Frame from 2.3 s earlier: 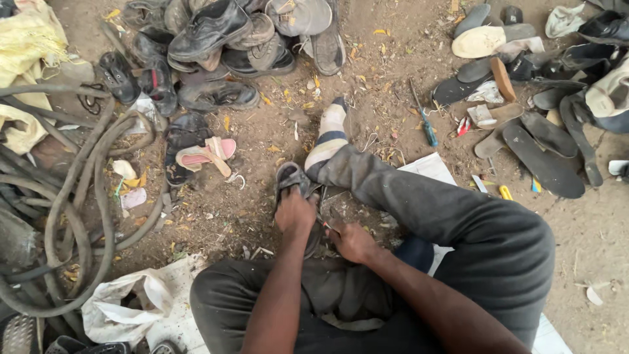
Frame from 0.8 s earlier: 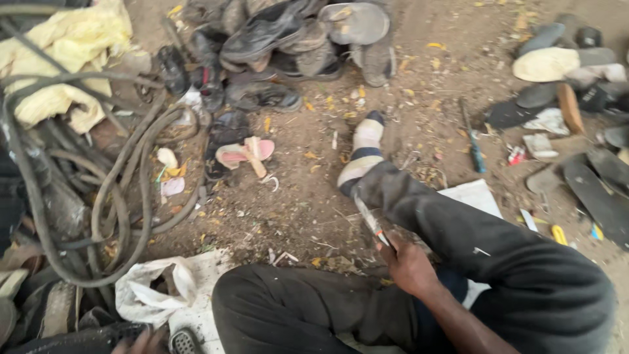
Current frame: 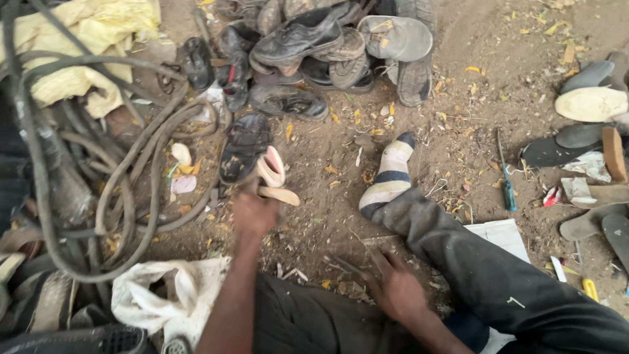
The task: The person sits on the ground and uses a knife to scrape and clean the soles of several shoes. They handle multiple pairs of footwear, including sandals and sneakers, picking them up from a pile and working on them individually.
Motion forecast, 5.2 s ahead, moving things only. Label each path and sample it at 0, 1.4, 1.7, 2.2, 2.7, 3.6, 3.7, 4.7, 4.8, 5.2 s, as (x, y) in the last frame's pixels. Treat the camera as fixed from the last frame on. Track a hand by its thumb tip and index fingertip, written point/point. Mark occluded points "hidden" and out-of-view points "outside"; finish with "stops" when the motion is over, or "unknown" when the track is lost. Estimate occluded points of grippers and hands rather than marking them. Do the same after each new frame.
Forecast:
knife with orange-banded handle: (378, 260) hidden (374, 278) stops
small pink sandal with beige straps: (271, 177) (280, 212) (280, 212) (280, 212) (280, 212) (363, 257) (368, 262) (362, 252) (366, 255) (354, 276)
dark metal pliers: (350, 268) (328, 221) (300, 258) (344, 263) (386, 262) hidden hidden hidden hidden hidden
left hand: (272, 197)/(262, 180) (328, 219)/(322, 210) (190, 265)/(193, 257) (172, 275)/(154, 264) (242, 227)/(232, 225) (371, 269)/(344, 237) (374, 271)/(353, 245) (345, 258)/(344, 234) (350, 259)/(350, 240) (352, 260)/(356, 257)
right hand: (362, 276)/(372, 244) (336, 228)/(336, 213) (286, 268)/(294, 234) (343, 280)/(343, 256) (384, 282)/(385, 264) (378, 245)/(367, 249) (386, 239)/(375, 247) (375, 252)/(387, 240) (361, 259)/(375, 252) (354, 274)/(361, 272)

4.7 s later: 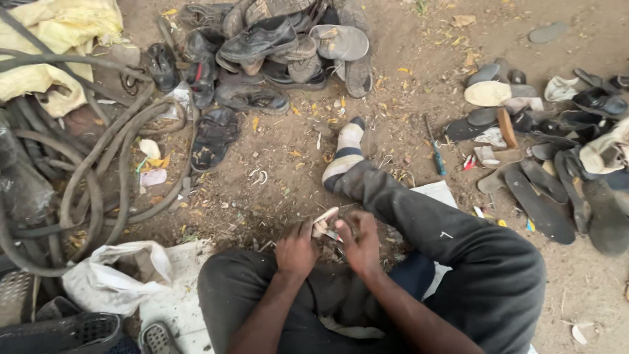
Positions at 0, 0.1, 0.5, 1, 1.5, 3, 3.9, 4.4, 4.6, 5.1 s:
knife with orange-banded handle: (338, 242) (338, 242) (338, 242) (338, 242) (338, 242) (344, 257) (350, 233) (346, 217) (353, 209) (343, 205)
small pink sandal with beige straps: (326, 224) (330, 227) (321, 247) (325, 247) (319, 237) hidden hidden hidden hidden hidden
black leather shoe: (214, 139) (214, 139) (214, 139) (214, 139) (214, 139) (213, 146) (276, 203) (281, 210) stops
left hand: (312, 237)/(310, 216) (316, 238)/(315, 220) (318, 237)/(321, 236) (293, 217)/(294, 222) (299, 223)/(294, 230) (230, 164)/(220, 155) (305, 205)/(304, 187) (312, 214)/(309, 201) stops
right hand: (337, 225)/(346, 215) (326, 234)/(337, 229) (321, 247)/(327, 247) (325, 239)/(334, 242) (378, 305)/(372, 288) (361, 276)/(362, 264) (359, 239)/(363, 250) (357, 228)/(354, 219) (368, 221)/(363, 209) (366, 205)/(352, 202)

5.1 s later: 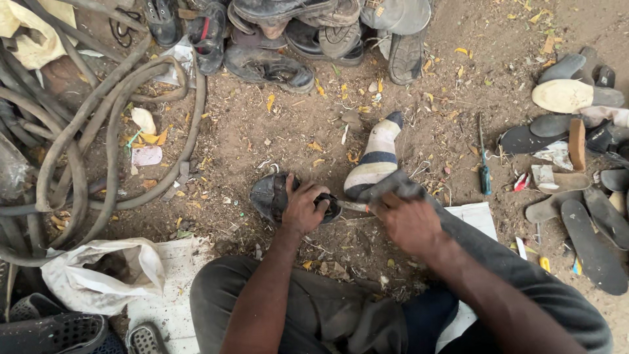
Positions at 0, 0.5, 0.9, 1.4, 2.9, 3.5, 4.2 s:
knife with orange-banded handle: (364, 207) (359, 204) (351, 198) (359, 220) (354, 231) (351, 235) (346, 235)
left hand: (326, 203)/(328, 193) (333, 200)/(326, 196) (331, 202)/(328, 196) (342, 207)/(336, 203) (339, 215)/(319, 193) (328, 187)/(319, 191) (323, 187)/(319, 197)
right hand: (391, 212)/(374, 204) (393, 224)/(375, 203) (373, 205)/(358, 198) (376, 230)/(366, 224) (365, 249)/(366, 250) (353, 253)/(355, 230) (340, 250)/(342, 239)

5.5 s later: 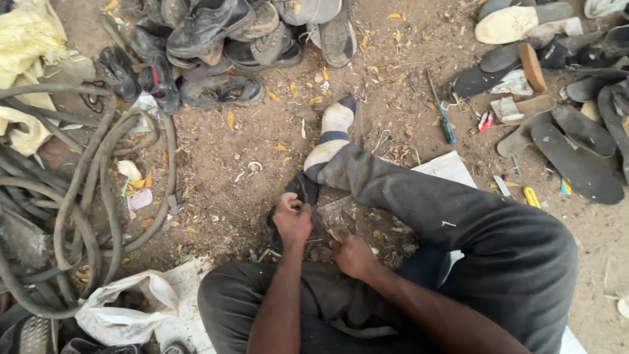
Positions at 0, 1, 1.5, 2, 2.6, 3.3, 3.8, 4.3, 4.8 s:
knife with orange-banded handle: (333, 235) (328, 248) (334, 219) (319, 206) (338, 245) (334, 252) (341, 262) (354, 251) (357, 239)
black leather shoe: (292, 208) (291, 205) (295, 197) (296, 196) (300, 198) (302, 197) (310, 201) (328, 201) (334, 196)
left hand: (305, 203)/(294, 195) (312, 217)/(294, 212) (305, 207)/(301, 209) (304, 210)/(303, 210) (303, 209)/(303, 209) (318, 235)/(307, 225) (329, 220)/(317, 227) (342, 206)/(338, 217) (341, 191)/(340, 202)
right hand: (330, 244)/(330, 233) (334, 260)/(336, 257) (338, 233)/(340, 226) (317, 214)/(319, 212) (337, 253)/(334, 242) (335, 266)/(335, 258) (347, 278)/(346, 263) (352, 268)/(352, 255) (344, 239)/(347, 230)

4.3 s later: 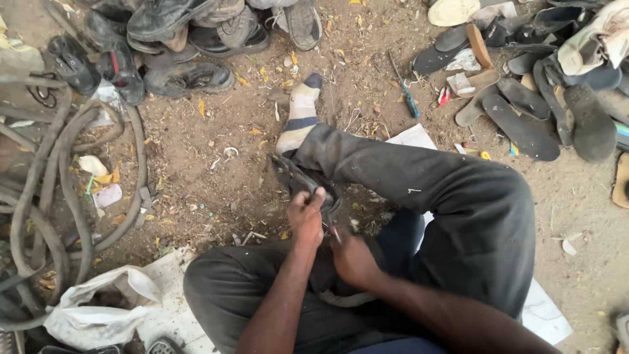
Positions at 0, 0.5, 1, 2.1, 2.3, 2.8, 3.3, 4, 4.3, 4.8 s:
knife with orange-banded handle: (333, 231) (335, 221) (337, 212) (336, 214) (320, 204) (328, 231) (317, 224) (293, 244) (290, 258) (331, 231)
black leather shoe: (304, 185) (310, 179) (300, 189) (286, 196) (284, 197) (280, 198) (282, 192) (271, 199) (188, 204) hidden
left hand: (318, 188)/(315, 200) (316, 173)/(315, 184) (330, 201)/(321, 199) (297, 179)/(298, 192) (293, 183)/(297, 193) (280, 191)/(283, 191) (304, 203)/(290, 189) (274, 202)/(270, 199) (177, 211)/(172, 200) (290, 175)/(269, 186)
right hand: (333, 247)/(332, 235) (322, 221)/(324, 212) (335, 221)/(340, 216) (334, 224)/(338, 219) (329, 222)/(335, 220) (326, 234)/(328, 228) (325, 240)/(327, 232) (294, 252)/(299, 248) (301, 281)/(301, 272) (340, 250)/(342, 249)

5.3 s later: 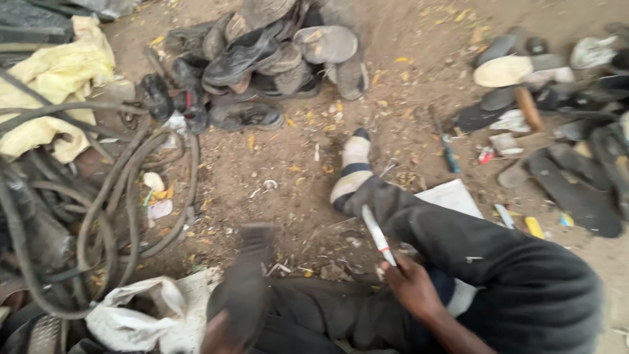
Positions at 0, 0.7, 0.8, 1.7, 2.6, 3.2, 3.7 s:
knife with orange-banded handle: (380, 241) (345, 292) (345, 293) (367, 244) (345, 236) (339, 250) (328, 233)
dusty gray-black shoe: (246, 116) (243, 125) (246, 127) (316, 193) (322, 207) stops
left hand: (219, 297)/(219, 284) (285, 121)/(268, 121) (283, 134)/(262, 130) (314, 220)/(305, 210) (323, 228)/(322, 225) (319, 231)/(315, 225) (317, 231)/(315, 227)
right hand: (385, 265)/(386, 267) (356, 297)/(358, 278) (354, 298)/(357, 280) (371, 270)/(375, 266) (354, 254)/(353, 234) (358, 279)/(361, 277) (340, 257)/(337, 244)

